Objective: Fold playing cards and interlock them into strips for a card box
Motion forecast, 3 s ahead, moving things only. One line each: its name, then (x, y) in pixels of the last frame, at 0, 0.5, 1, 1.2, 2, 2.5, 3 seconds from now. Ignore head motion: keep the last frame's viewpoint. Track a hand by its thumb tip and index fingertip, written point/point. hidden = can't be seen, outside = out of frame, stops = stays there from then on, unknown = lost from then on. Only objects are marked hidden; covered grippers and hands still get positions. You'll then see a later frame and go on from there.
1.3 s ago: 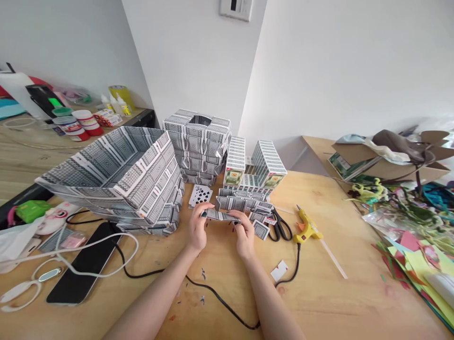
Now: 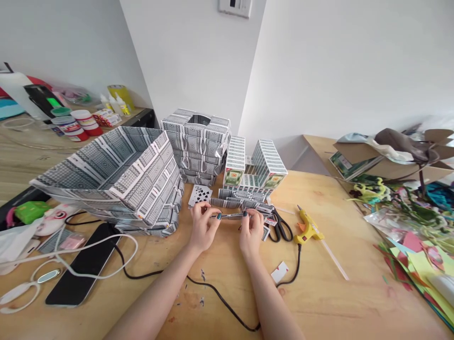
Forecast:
folded playing card strip: (230, 216) (220, 219) (213, 222) (214, 226) (301, 243) (265, 228) (223, 227)
folded playing card strip: hidden hidden (221, 204) (222, 206) (321, 232) (284, 215) (267, 213)
open playing card tray: (112, 171) (112, 171) (117, 168) (120, 170) (236, 238) (226, 256) (226, 256)
left hand: (218, 217)/(220, 214) (194, 212)/(194, 200) (123, 199)/(114, 187) (114, 201)/(111, 192) (199, 271)/(209, 280) (197, 268)/(201, 261) (209, 221)/(209, 203)
right hand: (248, 216)/(245, 214) (239, 219)/(245, 207) (231, 223)/(236, 210) (234, 225)/(235, 213) (331, 256)/(332, 241) (291, 234)/(291, 223) (275, 226)/(276, 219)

